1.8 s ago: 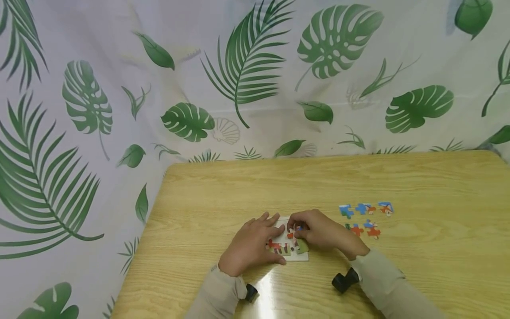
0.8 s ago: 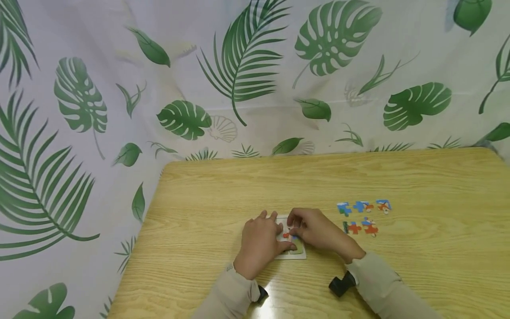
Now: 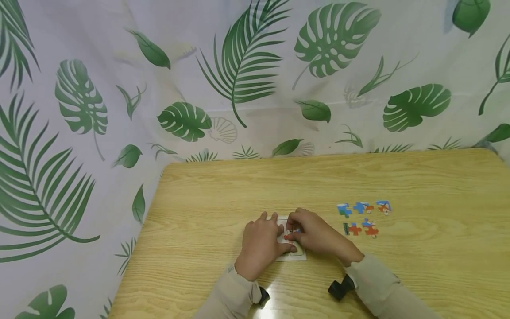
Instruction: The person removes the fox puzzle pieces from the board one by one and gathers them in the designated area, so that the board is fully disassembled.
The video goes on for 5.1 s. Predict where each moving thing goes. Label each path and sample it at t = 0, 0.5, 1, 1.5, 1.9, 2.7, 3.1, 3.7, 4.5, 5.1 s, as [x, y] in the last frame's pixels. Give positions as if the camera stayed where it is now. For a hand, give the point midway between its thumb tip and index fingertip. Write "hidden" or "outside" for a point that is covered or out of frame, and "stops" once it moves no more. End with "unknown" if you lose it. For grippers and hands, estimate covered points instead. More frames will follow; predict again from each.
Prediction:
white puzzle board: [284, 238] [283, 238] [282, 238] [282, 238] [282, 238] [293, 240] [305, 241] stops
puzzle piece with fox chest and blue sky: [293, 235] [298, 223] [336, 223] [382, 219] [390, 227] stops
puzzle piece with orange fox hindquarters and grass: [272, 248] [272, 248] [272, 248] [272, 248] [272, 248] [272, 248] [272, 248] [294, 253] stops
left hand: [295, 233] [295, 232] [294, 229] [283, 230] [275, 238] [286, 240] [296, 240] [296, 234] stops
right hand: [294, 227] [299, 218] [335, 217] [376, 212] [384, 215] [386, 215] [344, 215] [295, 234] [296, 241] [295, 235]

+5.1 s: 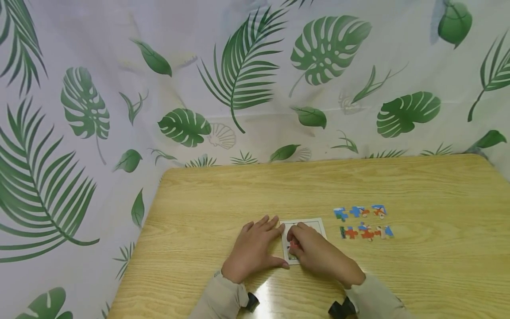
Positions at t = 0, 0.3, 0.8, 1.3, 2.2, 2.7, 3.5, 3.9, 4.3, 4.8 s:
white puzzle board: [304, 241] [305, 241] [297, 242] [295, 241] [289, 241] [287, 241] [287, 241] [290, 238] stops
puzzle piece with orange fox hindquarters and grass: [293, 250] [293, 249] [304, 239] [330, 242] [349, 248] stops
right hand: [293, 239] [295, 241] [302, 231] [325, 229] [345, 237] [347, 242] [341, 232] [300, 231] [288, 240] [288, 242]

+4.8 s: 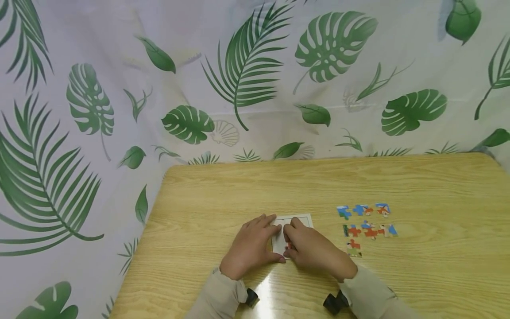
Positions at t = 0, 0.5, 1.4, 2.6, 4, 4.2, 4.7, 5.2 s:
white puzzle board: [293, 236] [293, 235] [291, 239] [284, 239] stops
puzzle piece with dark fox legs: [290, 248] [291, 245] [289, 235] [379, 243] hidden [373, 246] stops
green grass corner puzzle piece: [304, 247] [304, 247] [304, 247] [304, 247] [304, 247] [304, 247] [292, 243] [294, 244]
right hand: [291, 240] [292, 240] [289, 232] [369, 240] [341, 236] [314, 236] [297, 239] [297, 238]

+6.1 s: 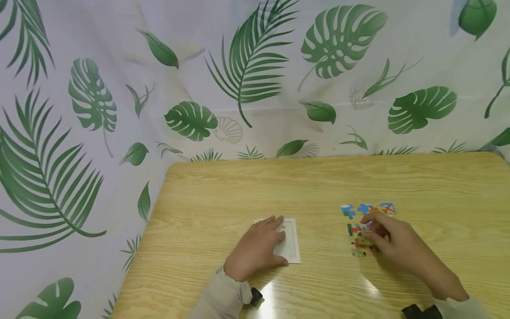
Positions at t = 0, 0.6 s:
green grass corner puzzle piece: [366, 234] [400, 241]
right hand: [360, 225] [396, 226]

